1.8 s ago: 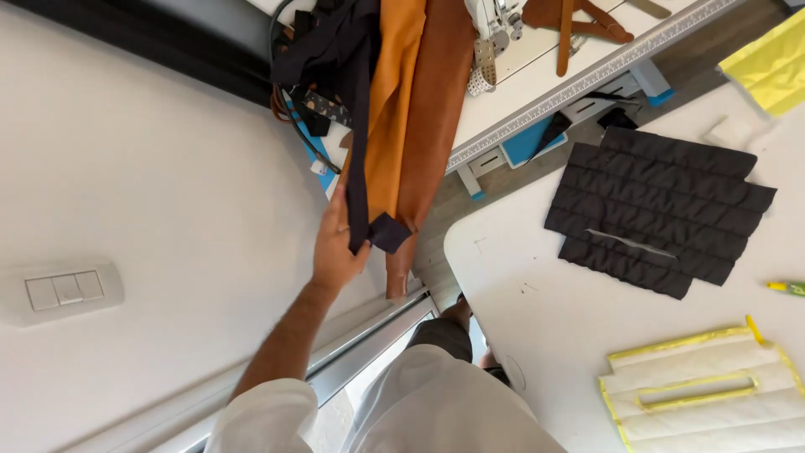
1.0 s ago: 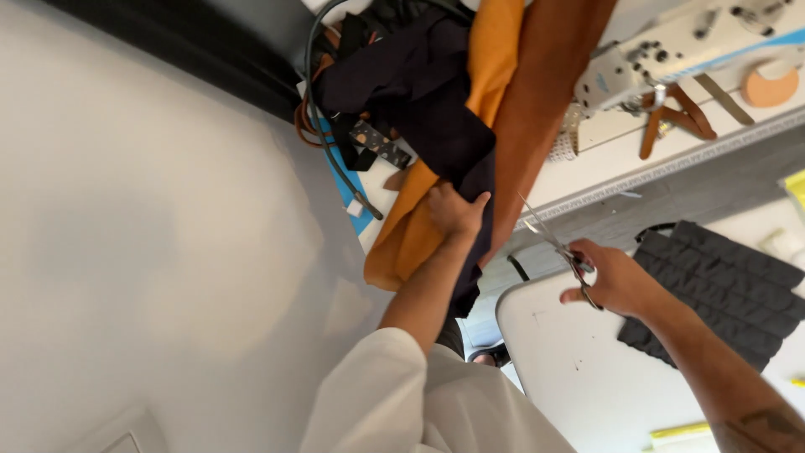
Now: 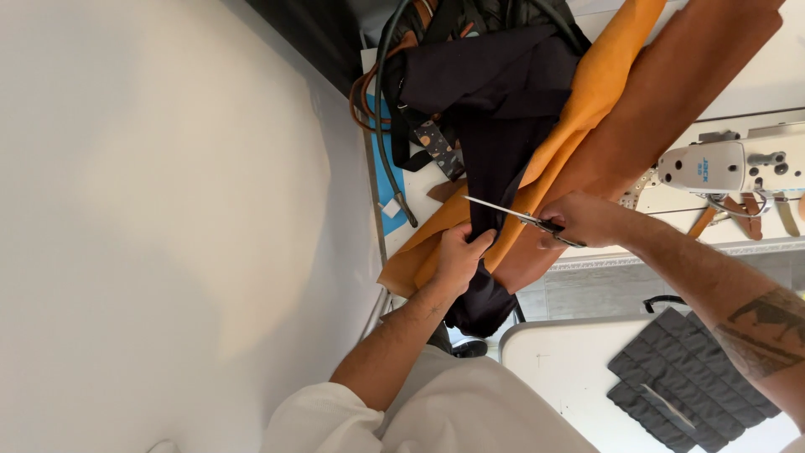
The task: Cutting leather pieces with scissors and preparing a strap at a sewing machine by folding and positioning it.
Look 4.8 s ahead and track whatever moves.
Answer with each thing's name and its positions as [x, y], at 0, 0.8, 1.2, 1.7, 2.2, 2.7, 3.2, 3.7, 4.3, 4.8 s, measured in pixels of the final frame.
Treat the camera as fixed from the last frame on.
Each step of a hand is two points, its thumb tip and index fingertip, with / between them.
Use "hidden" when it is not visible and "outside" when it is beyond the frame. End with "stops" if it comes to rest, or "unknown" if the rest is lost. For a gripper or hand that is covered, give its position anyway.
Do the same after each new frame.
dark navy fabric strip: [479, 292] [474, 292] [490, 299] [606, 389] outside outside outside outside outside outside
black-handled metal scissors: [528, 220] [494, 227] [498, 218] [637, 440] outside outside outside outside hidden hidden
left hand: [496, 235]/[494, 238] [469, 235]/[466, 239] [497, 273]/[492, 273] [617, 389]/[605, 389] outside outside outside outside outside outside
right hand: [540, 248]/[554, 236] [511, 246]/[525, 238] [508, 255]/[521, 232] outside outside outside outside outside outside outside

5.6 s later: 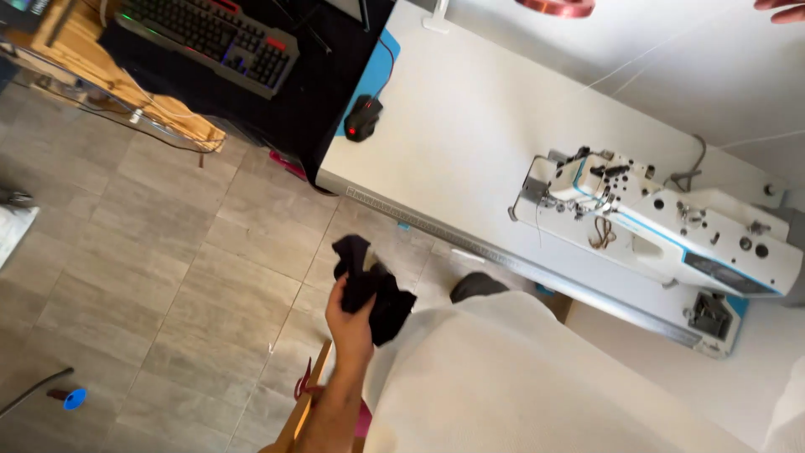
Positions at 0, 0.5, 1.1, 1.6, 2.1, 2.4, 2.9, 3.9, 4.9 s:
dark navy fabric strip: [372, 289] [380, 264] [491, 190] [581, 137] [590, 141] [563, 125] [557, 153] [509, 134] [494, 158]
left hand: [380, 287]/[356, 269] [385, 262]/[368, 241] [498, 200]/[487, 164] [583, 144]/[599, 139] [574, 150]/[603, 142] [557, 120]/[572, 109] [557, 156]/[566, 154] [507, 132]/[537, 125] [499, 173]/[501, 149]
right hand: [740, 20]/[707, 11] [719, 50]/[725, 55] [584, 214]/[573, 223] [582, 280]/[575, 283] [579, 274]/[569, 276] [591, 276]/[584, 277] [577, 280]/[574, 282] [567, 290]/[566, 284] [500, 185]/[501, 143]

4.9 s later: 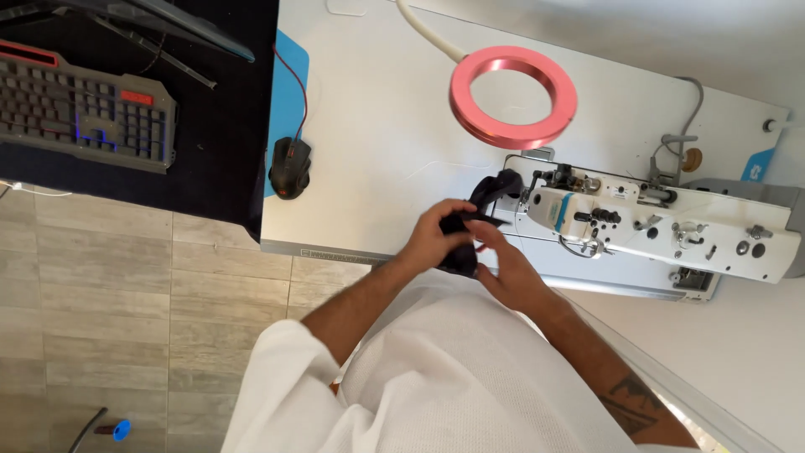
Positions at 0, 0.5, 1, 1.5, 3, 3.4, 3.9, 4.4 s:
dark navy fabric strip: [468, 226] [524, 191] [531, 184] [537, 142] [623, 155] [634, 168] [632, 178] [582, 147]
left hand: [476, 238]/[474, 205] [546, 177]/[555, 163] [536, 178]/[543, 165] [527, 145]/[532, 136] [630, 153]/[624, 155] [637, 189]/[625, 183] [651, 191]/[635, 177] [597, 153]/[591, 141]
right hand: [481, 265]/[474, 221] [543, 311]/[541, 286] [549, 331]/[549, 311] [557, 349]/[556, 332] [557, 365]/[562, 351] [557, 353]/[556, 340] [546, 344]/[545, 331] [538, 349]/[538, 336]

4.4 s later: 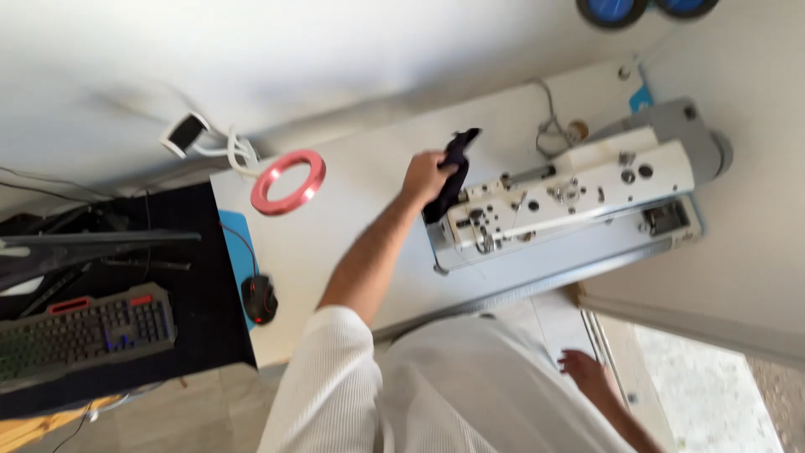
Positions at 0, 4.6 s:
dark navy fabric strip: [449, 176] [510, 198]
left hand: [459, 174]/[455, 168] [484, 201]/[490, 203]

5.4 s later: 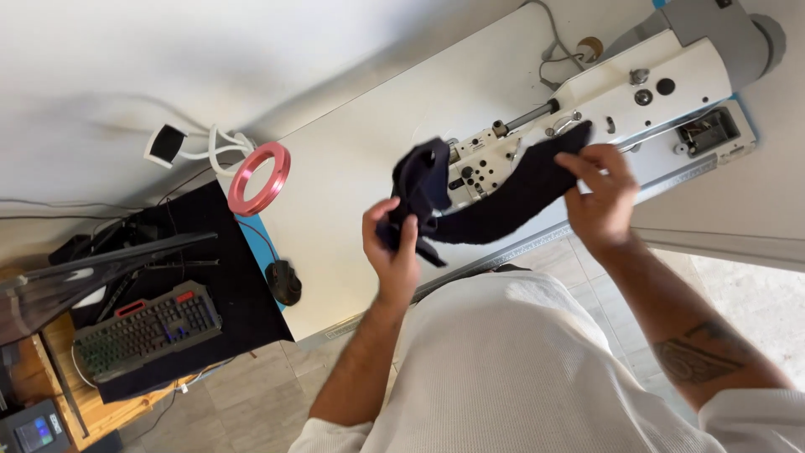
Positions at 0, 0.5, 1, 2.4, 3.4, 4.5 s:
dark navy fabric strip: [459, 208] [456, 187] [445, 276] [452, 199] [458, 231] [451, 218]
left hand: [407, 214]/[390, 202] [453, 215]/[432, 179] [397, 234]/[406, 243] [469, 209]/[447, 182] [446, 204]/[443, 197] [437, 166]/[441, 163]
right hand: [569, 177]/[552, 161] [497, 186]/[485, 174] [493, 268]/[488, 259] [479, 244]/[479, 241] [502, 281]/[500, 280] [501, 280]/[499, 279]

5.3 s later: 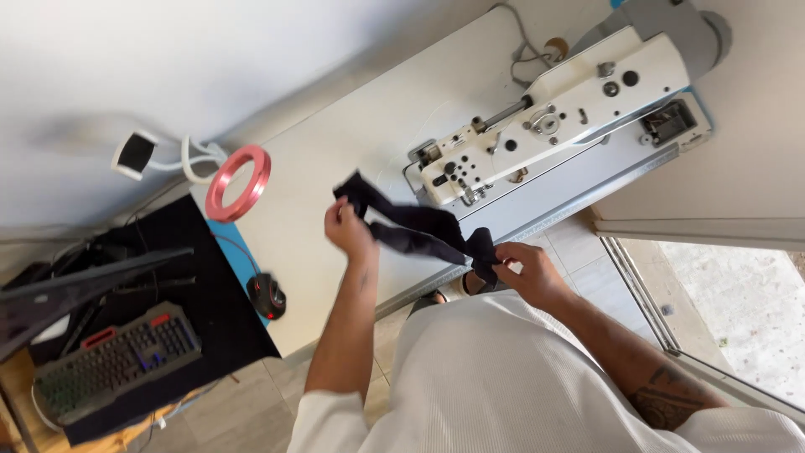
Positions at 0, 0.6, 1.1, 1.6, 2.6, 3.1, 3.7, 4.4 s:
dark navy fabric strip: [418, 229] [559, 215] [573, 190] [597, 187] [631, 149] [614, 159] [653, 162] [619, 187]
left hand: [352, 202]/[350, 198] [547, 261]/[550, 263] [592, 227]/[597, 230] [579, 223]/[582, 222] [626, 273]/[630, 241] [620, 275]/[623, 242] [629, 278]/[640, 247] [631, 269]/[646, 243]
right hand: [499, 264]/[497, 256] [576, 122]/[580, 114] [604, 126]/[604, 126] [623, 102]/[622, 100] [594, 57]/[594, 52] [573, 81]/[573, 80] [630, 60]/[627, 53] [590, 117]/[595, 100]

